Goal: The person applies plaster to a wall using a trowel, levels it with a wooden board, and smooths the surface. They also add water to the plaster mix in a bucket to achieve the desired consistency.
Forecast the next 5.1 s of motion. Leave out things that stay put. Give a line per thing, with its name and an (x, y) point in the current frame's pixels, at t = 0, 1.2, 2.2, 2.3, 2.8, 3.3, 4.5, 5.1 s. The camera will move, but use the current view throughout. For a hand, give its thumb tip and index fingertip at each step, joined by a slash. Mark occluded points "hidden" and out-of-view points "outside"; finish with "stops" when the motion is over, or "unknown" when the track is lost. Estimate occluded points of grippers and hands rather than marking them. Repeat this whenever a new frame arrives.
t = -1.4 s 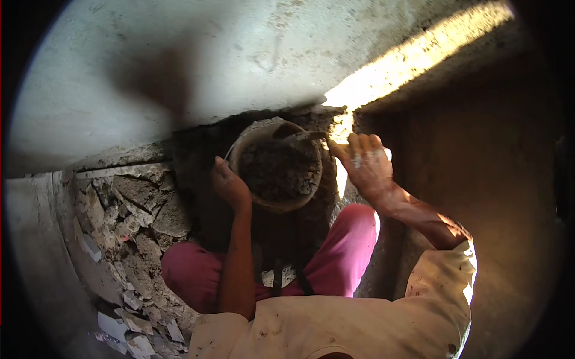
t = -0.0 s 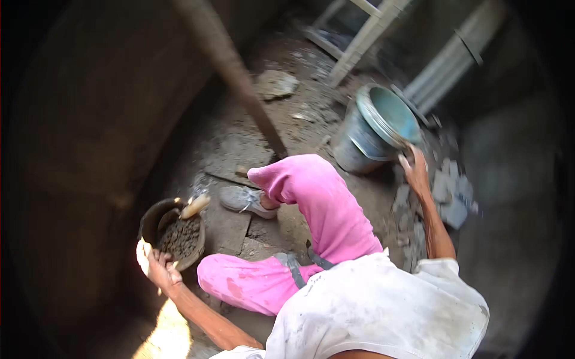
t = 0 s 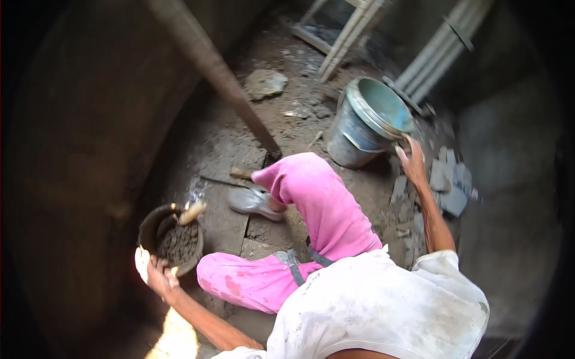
small dark plaster bucket: (171, 240) (167, 247) (167, 247) (167, 247) (167, 247) (167, 247) (167, 247) (164, 229)
clear plastic cup: hidden (388, 121) (350, 63) (284, 88) (174, 281) (172, 273) hidden hidden
left hand: (149, 260)/(147, 255) (382, 124)/(386, 114) (348, 78)/(343, 70) (286, 101)/(272, 96) (165, 263)/(165, 270) (171, 268)/(165, 270) (269, 104)/(257, 85) (158, 270)/(167, 264)
right hand: (397, 145)/(403, 132) (408, 124)/(409, 115) (410, 123)/(408, 116) (414, 121)/(413, 114) (410, 116)/(411, 110) (411, 118)/(411, 112) (414, 124)/(415, 117) (212, 212)/(179, 208)

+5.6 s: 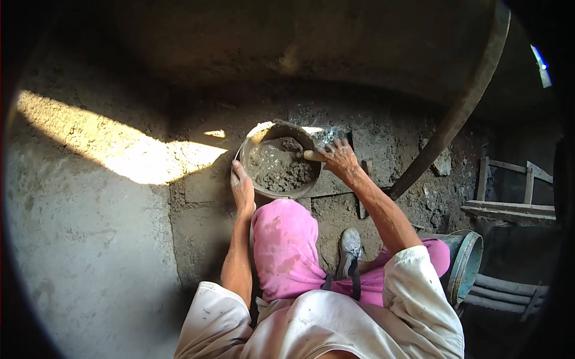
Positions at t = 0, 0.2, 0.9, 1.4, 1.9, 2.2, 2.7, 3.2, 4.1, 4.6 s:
wooden-handled trowel: (301, 153) (302, 157) (285, 190) (312, 146) (289, 192) (282, 181) (297, 157) (302, 136) (293, 178) (293, 183)
left hand: (235, 160)/(235, 163) (235, 148)/(240, 154) (230, 161)/(235, 163) (242, 154)/(249, 164) (238, 159)/(243, 161) (233, 161)/(239, 165) (244, 158)/(251, 161) (246, 157)/(250, 160) (240, 158)/(246, 162) (237, 157)/(242, 160)
right hand: (322, 165)/(317, 145) (318, 167)/(312, 152) (287, 210)/(285, 198) (333, 162)/(321, 144) (297, 209)/(295, 201) (283, 190)/(287, 191) (315, 171)/(309, 164) (323, 149)/(312, 137) (314, 190)/(309, 174) (317, 202)/(303, 183)

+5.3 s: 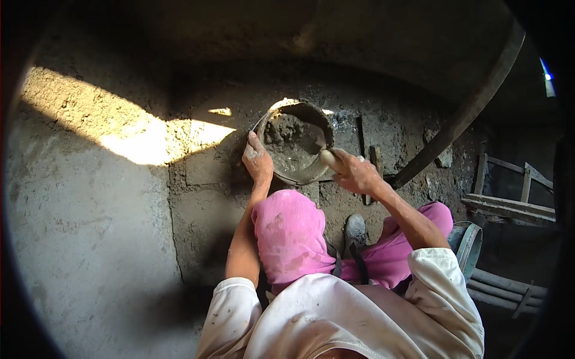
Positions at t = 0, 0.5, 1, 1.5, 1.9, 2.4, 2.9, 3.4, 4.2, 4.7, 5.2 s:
wooden-handled trowel: (322, 153) (323, 151) (310, 155) (316, 162) (312, 165) (316, 163) (315, 150) (324, 132) (316, 176) (316, 172) (313, 172)
left hand: (250, 132)/(256, 138) (252, 134)/(258, 141) (250, 134)/(254, 139) (251, 133)/(255, 138) (251, 133)/(255, 138) (252, 133)/(257, 137) (250, 133)/(257, 140) (244, 130)/(250, 136) (265, 137)/(268, 140) (262, 136)/(266, 137) (257, 139)/(262, 140)
right hand: (333, 174)/(327, 152) (338, 180)/(330, 161) (332, 173)/(326, 154) (337, 187)/(331, 167) (337, 185)/(329, 165) (338, 179)/(329, 161) (341, 176)/(334, 158) (352, 156)/(342, 135) (325, 193)/(319, 180) (338, 188)/(326, 164) (345, 185)/(330, 166)

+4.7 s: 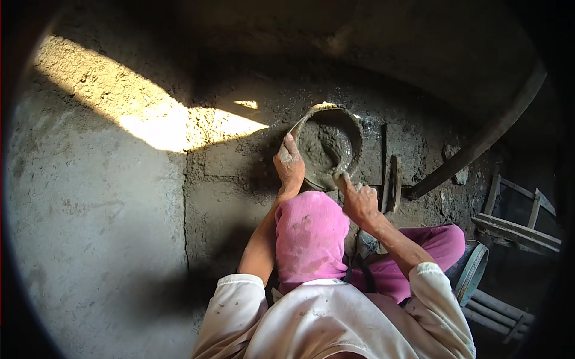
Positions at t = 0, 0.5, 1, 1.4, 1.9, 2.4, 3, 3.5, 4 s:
small dark plaster bucket: (326, 146) (320, 146) (314, 145) (310, 142) (282, 126) (307, 135) stops
wooden-handled trowel: (335, 176) (332, 176) (346, 165) (351, 155) (316, 146) stops
clear plastic cup: hidden hidden hidden hidden hidden (460, 289) (452, 287) (508, 276) (405, 154)
left hand: (287, 135)/(290, 136) (282, 137)/(286, 139) (276, 133)/(279, 137) (266, 128)/(270, 135) (245, 121)/(241, 120) (381, 71)/(368, 45) (455, 282)/(456, 286) (502, 272)/(505, 269) (415, 165)/(412, 150)
right hand: (357, 194)/(347, 169) (364, 191)/(351, 171) (370, 192)/(363, 168) (374, 189)/(369, 161) (465, 191)/(483, 172) (474, 307)/(478, 309) (468, 304)/(473, 305) (466, 300)/(474, 298) (468, 297)/(475, 296)

